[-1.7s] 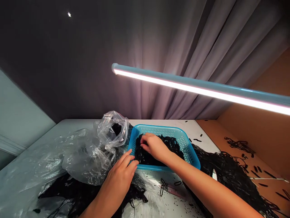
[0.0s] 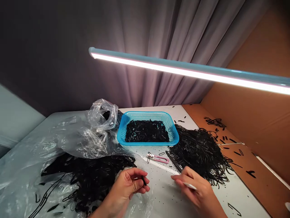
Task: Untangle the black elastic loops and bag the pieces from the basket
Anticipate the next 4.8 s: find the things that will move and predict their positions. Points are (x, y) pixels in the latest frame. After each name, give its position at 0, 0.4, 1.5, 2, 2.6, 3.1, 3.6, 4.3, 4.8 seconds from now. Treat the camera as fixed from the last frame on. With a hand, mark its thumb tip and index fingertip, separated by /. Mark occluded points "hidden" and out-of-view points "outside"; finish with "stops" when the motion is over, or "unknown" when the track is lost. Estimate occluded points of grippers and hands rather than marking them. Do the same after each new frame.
long white-handled knife: (190, 187) (173, 205) (151, 207) (151, 209) (151, 210) (181, 190) (187, 189) (184, 190) (181, 197)
small black rubber piece: (144, 181) (141, 186) (141, 191) (139, 193) (139, 187) hidden hidden hidden hidden
left hand: (146, 179)/(146, 175) (144, 185)/(140, 181) (144, 190)/(139, 189) (141, 194)/(136, 191) (143, 188)/(135, 190) (141, 180)/(141, 168) (129, 157)/(135, 155) (102, 168)/(111, 163) (119, 190)/(131, 185)
right hand: (180, 181)/(176, 184) (161, 196)/(163, 197) (149, 192)/(141, 197) unknown

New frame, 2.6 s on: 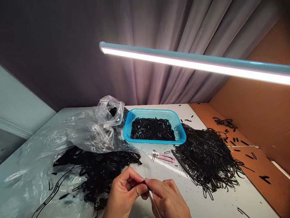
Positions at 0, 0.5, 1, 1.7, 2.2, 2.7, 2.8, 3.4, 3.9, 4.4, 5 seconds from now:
long white-handled knife: (156, 206) (187, 191) (193, 191) (189, 193) (187, 204) (182, 203) (171, 204) (196, 190) (198, 192) outside outside
small bunch of black loops: hidden hidden hidden hidden hidden (140, 190) (142, 191) (158, 191) (152, 195) outside outside
left hand: (150, 184)/(142, 186) (147, 176)/(147, 165) (136, 153)/(142, 151) (108, 162)/(117, 158) (127, 184)/(138, 180) (128, 178)/(139, 173) (135, 177)/(142, 176) (154, 182)/(157, 172) (153, 186)/(155, 175) (151, 198)/(151, 186) (154, 206)/(152, 196)
right hand: (150, 192)/(143, 189) (172, 174)/(174, 179) (178, 170)/(180, 175) (173, 176)/(175, 177) (169, 183)/(170, 186) (160, 189)/(162, 195) (152, 194)/(155, 198) (174, 182)/(177, 188) (173, 180)/(177, 185) (167, 202)/(169, 207) (165, 212)/outside

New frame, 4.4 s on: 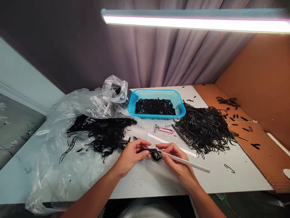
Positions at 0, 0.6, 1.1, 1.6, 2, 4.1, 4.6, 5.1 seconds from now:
long white-handled knife: (184, 161) (183, 167) (183, 172) (181, 167) (172, 159) hidden hidden (181, 173)
small bunch of black loops: (154, 154) (154, 159) (154, 160) (152, 157) (150, 162) (151, 154) stops
LED tube lamp: (195, 21) (195, 21) (195, 21) (195, 21) (195, 21) (236, 54) (202, 55) (202, 55)
left hand: (150, 152)/(151, 145) (153, 156)/(151, 151) (154, 157)/(153, 148) (151, 153)/(153, 155) (146, 154)/(148, 159) (127, 55)/(132, 48) unknown
right hand: (163, 152)/(165, 156) (161, 158)/(163, 162) (160, 157)/(159, 161) (159, 155)/(159, 160) (156, 153)/(157, 158) unknown

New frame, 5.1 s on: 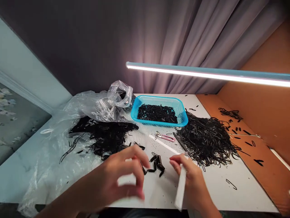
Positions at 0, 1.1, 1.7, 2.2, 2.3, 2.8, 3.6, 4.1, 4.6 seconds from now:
long white-handled knife: (181, 185) (174, 175) (171, 186) (178, 184) (176, 185) (172, 186) (193, 177) (181, 173) (180, 184)
small bunch of black loops: (155, 165) (155, 161) (151, 161) (151, 157) (151, 154) (153, 153) (155, 152) (153, 155) (153, 155)
left hand: (140, 191)/(138, 197) (158, 172)/(159, 158) (158, 170)/(155, 166) (154, 165)/(154, 161) (153, 164)/(154, 158) (155, 162)/(157, 165) (152, 159)/(151, 163) (151, 162)/(149, 164) (150, 163)/(151, 153)
right hand: (172, 162)/(171, 163) (161, 155)/(161, 161) (158, 163)/(156, 165) (162, 161)/(160, 164) (162, 164)/(160, 164) (166, 166)/(163, 162) (170, 159)/(164, 157) (158, 161)/(157, 165) (156, 163)/(156, 166)

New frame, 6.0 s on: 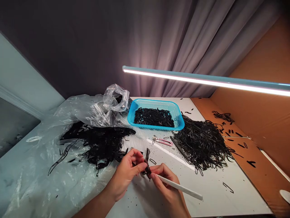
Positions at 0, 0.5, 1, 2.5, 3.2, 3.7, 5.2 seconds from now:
long white-handled knife: (179, 187) (179, 186) (175, 195) (187, 183) (182, 187) (180, 183) (182, 193)
small bunch of black loops: (147, 165) (146, 164) (146, 163) (149, 164) (148, 165) (149, 170) (150, 170)
left hand: (146, 163)/(143, 159) (147, 165)/(141, 161) (147, 167)/(142, 164) (139, 177)/(144, 167) (148, 165)/(144, 159) (151, 172)/(143, 170) (146, 169)/(143, 162)
right hand: (153, 172)/(153, 178) (154, 171)/(153, 177) (151, 171)/(147, 169) (162, 167)/(161, 175) (158, 173)/(158, 180) (155, 169)/(154, 175) (155, 168)/(153, 169)

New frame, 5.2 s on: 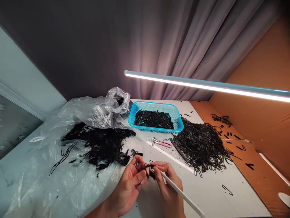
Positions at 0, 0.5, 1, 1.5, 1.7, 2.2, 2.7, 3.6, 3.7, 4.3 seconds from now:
long white-handled knife: (181, 193) (184, 193) (184, 186) (182, 194) (180, 185) (180, 192) (176, 192) (178, 193) (178, 193) (179, 196)
small bunch of black loops: (150, 171) (149, 171) (150, 171) (148, 180) (149, 184) (147, 183) (147, 183) (150, 181) (149, 181) (149, 178)
left hand: (147, 169)/(143, 163) (143, 167)/(143, 163) (140, 165)/(145, 167) (146, 168)/(141, 164) (151, 177)/(144, 174) (146, 169)/(140, 172) (144, 165)/(137, 167) (144, 166)/(136, 167) (145, 166)/(136, 167) (145, 169)/(137, 169)
right hand: (155, 169)/(153, 170) (158, 172)/(155, 175) (160, 170)/(159, 176) (156, 184)/(157, 190) (157, 175)/(156, 182) (154, 176)/(153, 184) (153, 177)/(150, 184) (154, 176)/(151, 182) (154, 176)/(151, 182) (154, 175)/(149, 177)

